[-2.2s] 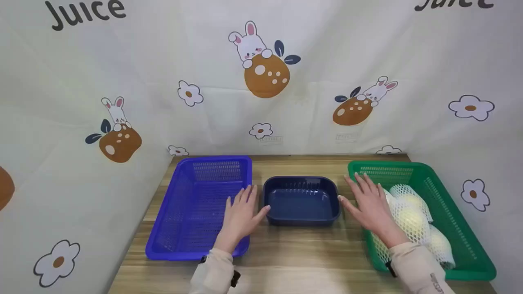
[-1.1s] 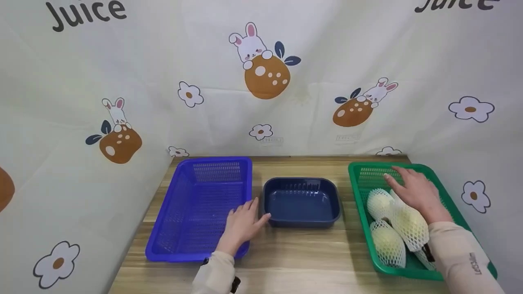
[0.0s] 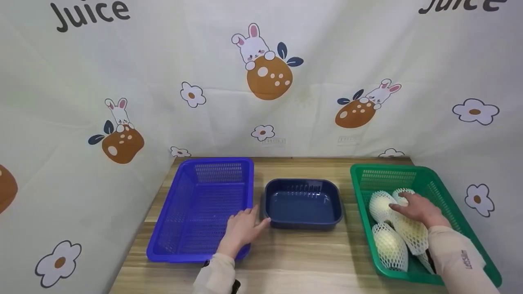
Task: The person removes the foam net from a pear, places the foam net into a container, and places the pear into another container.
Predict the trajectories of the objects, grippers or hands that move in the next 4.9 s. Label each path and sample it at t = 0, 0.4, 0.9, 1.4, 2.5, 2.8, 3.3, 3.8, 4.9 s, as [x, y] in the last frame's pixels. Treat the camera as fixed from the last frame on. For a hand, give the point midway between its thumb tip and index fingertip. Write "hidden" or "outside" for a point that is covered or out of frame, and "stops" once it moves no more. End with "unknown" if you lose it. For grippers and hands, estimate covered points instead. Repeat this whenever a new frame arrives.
yellow pear: [412, 228] [412, 228] [412, 230] [412, 229] [378, 196] [354, 203] [319, 228] [307, 247] [302, 251]
white foam net: [413, 231] [413, 231] [414, 237] [414, 235] [379, 200] [356, 205] [319, 229] [307, 248] [301, 251]
right hand: [391, 203] [390, 212] [392, 219] [394, 217] [363, 191] [341, 200] [309, 233] [298, 254] [293, 259]

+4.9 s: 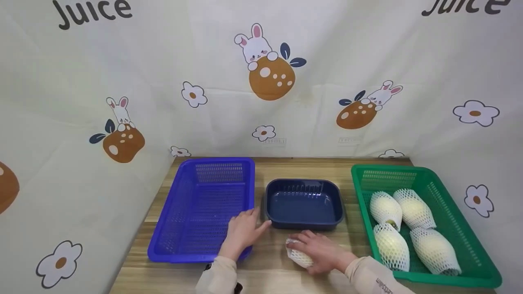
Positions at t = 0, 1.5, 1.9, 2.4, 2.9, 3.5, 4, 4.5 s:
left hand: [261, 217] [280, 225] [287, 239] [294, 246] [299, 250] stops
right hand: [294, 260] [303, 257] [305, 259] [304, 261] [307, 260] [311, 260] stops

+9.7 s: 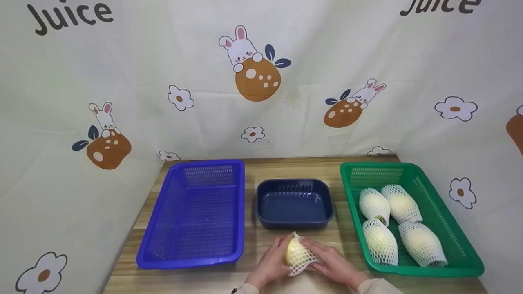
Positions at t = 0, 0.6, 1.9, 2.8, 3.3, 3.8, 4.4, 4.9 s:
yellow pear: [295, 252] [293, 253] [287, 251] [278, 234] [257, 211] [238, 200] [218, 196] [210, 207]
white foam net: [304, 256] [307, 257] [309, 252] [306, 233] [311, 204] [311, 194] [312, 184] [309, 184]
left hand: [290, 252] [292, 254] [287, 254] [277, 235] [255, 212] [236, 202] [216, 199] [208, 207]
right hand: [301, 256] [305, 253] [313, 251] [311, 231] [319, 203] [317, 193] [317, 184] [315, 182]

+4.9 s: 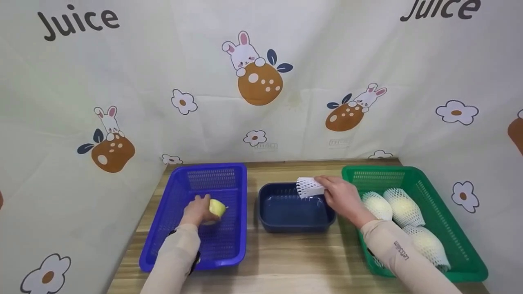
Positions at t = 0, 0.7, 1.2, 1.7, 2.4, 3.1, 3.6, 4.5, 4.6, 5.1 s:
yellow pear: [212, 210] [217, 220] [219, 226] [221, 229] [222, 229] [214, 228] [213, 228] [207, 226] stops
white foam net: [311, 187] [304, 185] [303, 190] [302, 209] [304, 216] [305, 215] [310, 216] stops
left hand: [211, 210] [215, 220] [216, 225] [219, 228] [219, 229] [215, 229] [215, 225] [247, 213] [249, 215] [250, 220]
right hand: [317, 185] [309, 184] [307, 189] [303, 203] [297, 221] [299, 205] [318, 196] [361, 211] [362, 215] [367, 231]

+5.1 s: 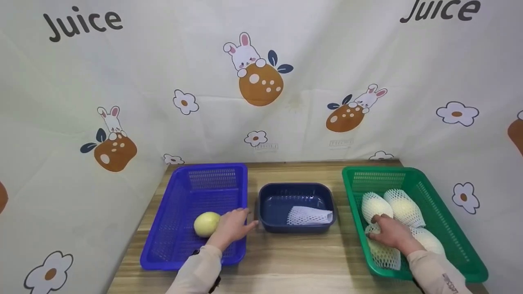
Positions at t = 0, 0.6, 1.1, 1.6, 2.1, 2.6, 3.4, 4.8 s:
pear wrapped in white foam net: [382, 247] [382, 247] [382, 248] [384, 244] [384, 229] [342, 229] [301, 253] [295, 253]
right hand: [367, 232] [370, 237] [370, 241] [373, 239] [375, 221] [336, 226] [298, 255] [293, 255]

